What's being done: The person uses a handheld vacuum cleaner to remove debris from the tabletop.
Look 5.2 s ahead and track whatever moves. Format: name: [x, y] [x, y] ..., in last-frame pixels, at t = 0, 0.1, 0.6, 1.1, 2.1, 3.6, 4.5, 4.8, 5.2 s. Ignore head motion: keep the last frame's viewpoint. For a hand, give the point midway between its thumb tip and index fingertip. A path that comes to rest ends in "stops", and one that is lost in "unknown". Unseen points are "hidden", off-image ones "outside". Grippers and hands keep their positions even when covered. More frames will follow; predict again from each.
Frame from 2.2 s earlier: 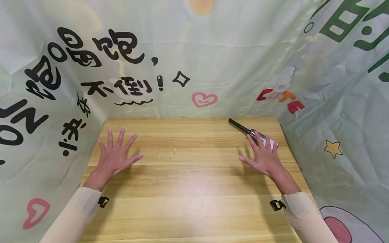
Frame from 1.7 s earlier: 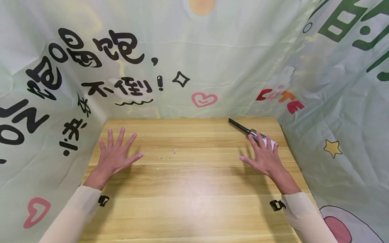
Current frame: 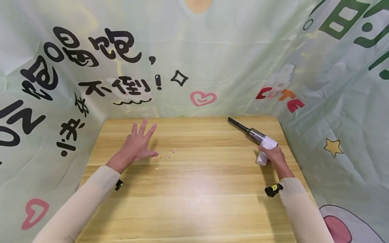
white handheld vacuum cleaner: [258, 138] [258, 137] [259, 138] [259, 137] [260, 137] [249, 135] [240, 135] [236, 135] [231, 136]
right hand: [269, 150] [268, 150] [268, 152] [270, 151] [269, 151] [258, 148] [251, 148] [247, 148] [244, 149]

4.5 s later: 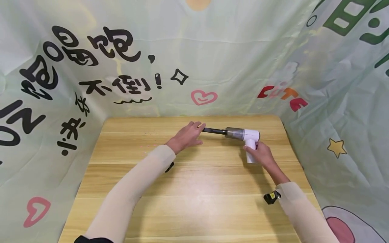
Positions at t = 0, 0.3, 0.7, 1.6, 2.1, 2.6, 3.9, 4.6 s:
white handheld vacuum cleaner: [241, 134] [237, 134] [232, 136] [226, 136] [223, 135] [218, 137] [219, 139] [216, 140]
left hand: [207, 134] [209, 134] [211, 136] [207, 145] [208, 145] [206, 147] [204, 149] [203, 149]
right hand: [252, 148] [249, 148] [245, 149] [243, 146] [239, 144] [235, 145] [237, 148] [235, 148]

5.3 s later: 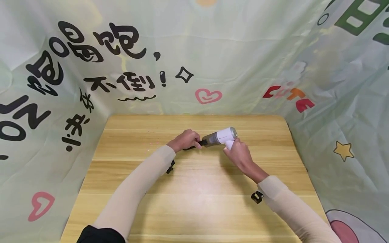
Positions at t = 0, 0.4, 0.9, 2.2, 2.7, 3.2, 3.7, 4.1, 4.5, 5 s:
white handheld vacuum cleaner: [216, 138] [215, 137] [214, 135] [213, 127] [212, 125] [209, 123] [206, 122] stops
left hand: [202, 147] [201, 146] [200, 143] [203, 136] [203, 133] [200, 131] [197, 130] [195, 130] [194, 132] [194, 133]
right hand: [234, 148] [233, 147] [232, 145] [231, 137] [230, 134] [227, 132] [224, 131] stops

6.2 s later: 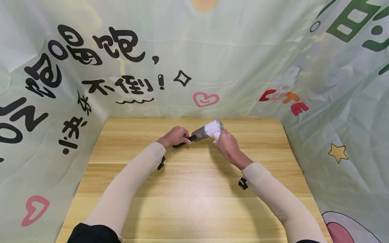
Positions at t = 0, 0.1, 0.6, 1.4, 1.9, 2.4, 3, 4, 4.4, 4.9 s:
white handheld vacuum cleaner: [204, 132] [205, 132] [206, 135] [205, 138] [203, 139] [200, 139] [196, 141] [193, 143] [191, 145] [190, 147]
left hand: [193, 143] [193, 143] [193, 146] [192, 149] [189, 150] [186, 151] [183, 153] [179, 156] [177, 158] [176, 159]
right hand: [223, 139] [224, 140] [225, 142] [224, 146] [221, 147] [218, 147] [215, 148] [212, 151] [210, 152] [209, 154]

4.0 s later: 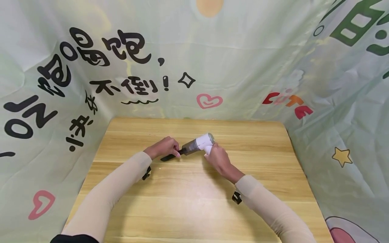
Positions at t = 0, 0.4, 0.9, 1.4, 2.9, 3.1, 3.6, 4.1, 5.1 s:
white handheld vacuum cleaner: [196, 144] [194, 146] [192, 148] [191, 148] [179, 149] [178, 147] [174, 143] [173, 141] [171, 137]
left hand: [182, 156] [180, 158] [178, 159] [177, 161] [168, 163] [166, 161] [164, 158] [163, 155] [163, 150]
right hand: [215, 152] [212, 154] [211, 155] [210, 156] [196, 154] [194, 152] [192, 147] [190, 145] [188, 140]

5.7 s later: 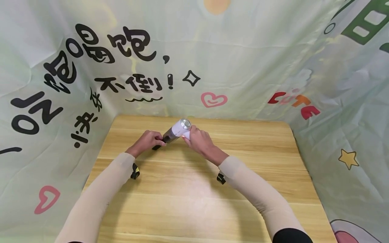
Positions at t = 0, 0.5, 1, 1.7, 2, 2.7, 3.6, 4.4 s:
white handheld vacuum cleaner: [173, 132] [176, 131] [179, 131] [184, 135] [187, 136] [195, 131] [197, 121] [197, 117]
left hand: [167, 145] [170, 143] [173, 145] [177, 148] [179, 149] [185, 146] [189, 134] [189, 129]
right hand: [191, 135] [194, 133] [197, 134] [202, 137] [204, 138] [209, 138] [211, 128] [211, 123]

